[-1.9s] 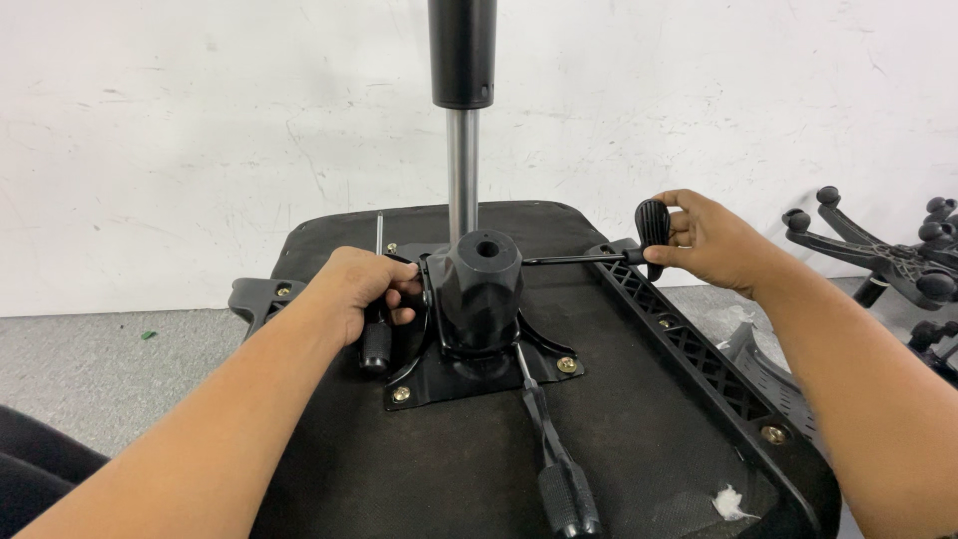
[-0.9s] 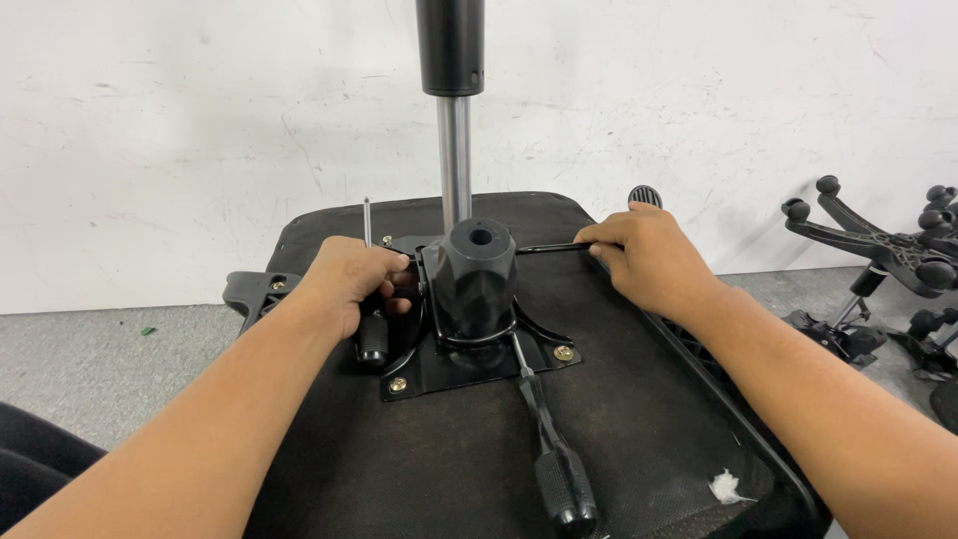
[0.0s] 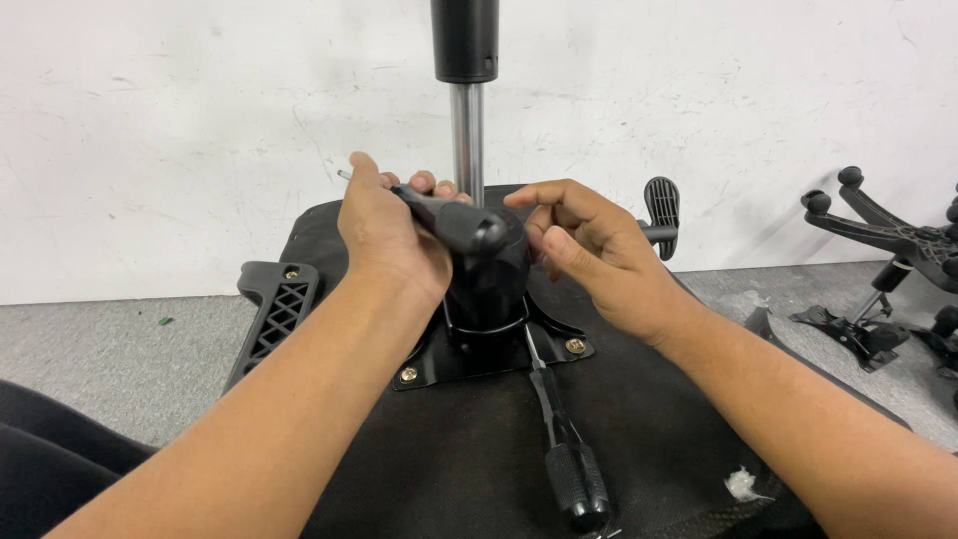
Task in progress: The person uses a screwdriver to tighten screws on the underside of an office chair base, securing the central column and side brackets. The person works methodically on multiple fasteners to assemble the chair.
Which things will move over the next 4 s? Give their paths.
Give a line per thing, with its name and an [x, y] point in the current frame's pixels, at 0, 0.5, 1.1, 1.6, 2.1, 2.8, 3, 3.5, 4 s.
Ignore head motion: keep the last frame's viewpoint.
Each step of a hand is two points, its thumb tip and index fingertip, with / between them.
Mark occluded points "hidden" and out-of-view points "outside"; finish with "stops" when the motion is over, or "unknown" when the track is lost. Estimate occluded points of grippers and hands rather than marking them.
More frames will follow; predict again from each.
black-handled screwdriver: [437, 214] [505, 205] [614, 199] [612, 212] [603, 227] [594, 232] [587, 229] [568, 252] [572, 266]
left hand: [352, 168]/[391, 179] [477, 144]/[471, 170] [548, 274]/[521, 240] [528, 271]/[519, 247] [529, 272]/[511, 261] [527, 270]/[516, 256] [526, 266]/[512, 253] [532, 268]/[512, 254] [541, 285]/[504, 218]
right hand: [544, 231]/[511, 209] [512, 249]/[510, 188] [648, 177]/[645, 181] [642, 189]/[642, 194] [643, 199]/[639, 208] [626, 206]/[624, 220] [618, 208]/[615, 213] [571, 261]/[580, 247] [575, 290]/[579, 276]

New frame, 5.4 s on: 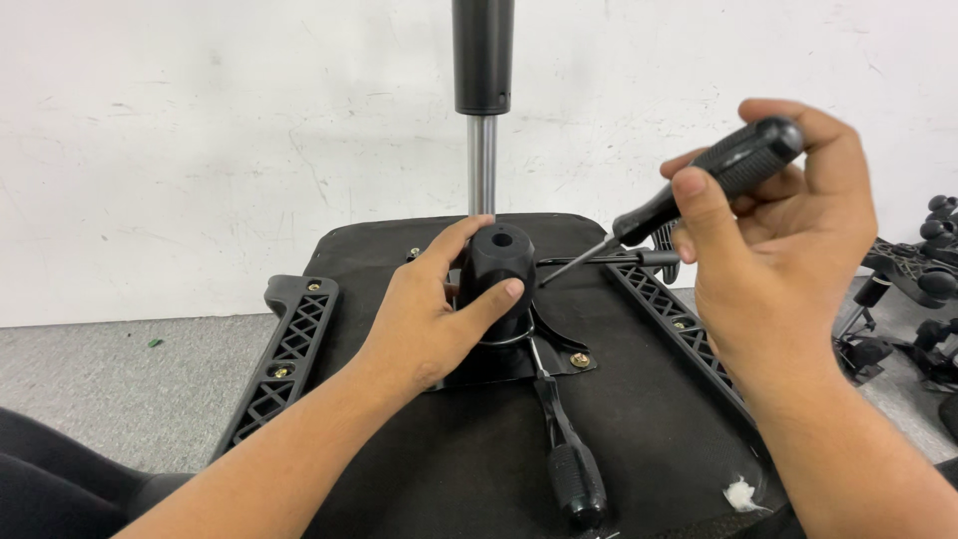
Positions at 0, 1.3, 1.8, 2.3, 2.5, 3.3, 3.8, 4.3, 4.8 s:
black-handled screwdriver: [668, 205] [633, 167] [621, 182] [612, 143] [617, 145] [623, 142] [626, 153] [630, 160] [618, 149]
left hand: [515, 291]/[487, 218] [535, 268]/[529, 226] [547, 266]/[534, 224] [554, 274]/[535, 253] [560, 271]/[532, 269] [550, 226]/[543, 258] [552, 231]/[543, 257] stops
right hand: [688, 174]/[743, 124] [683, 73]/[691, 123] [662, 158]/[661, 179] [670, 82]/[641, 80] [675, 41]/[657, 35] [792, 25]/[689, 92] outside/[720, 50] [841, 14]/[736, 72] outside/[688, 43]

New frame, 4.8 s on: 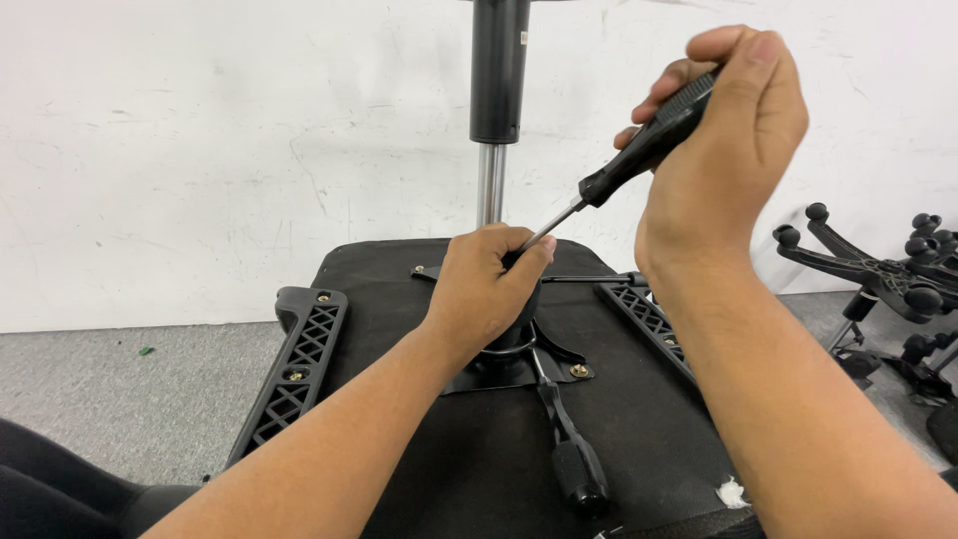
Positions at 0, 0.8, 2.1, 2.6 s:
black-handled screwdriver: [620, 169] [612, 167] [603, 156] [622, 169]
left hand: [550, 244]/[540, 270] [550, 243]/[535, 278] [559, 310]/[535, 258] [555, 319]/[538, 259]
right hand: [775, 42]/[686, 77] [631, 101]/[655, 140] [635, 132]/[622, 124] [652, 135]/[643, 136]

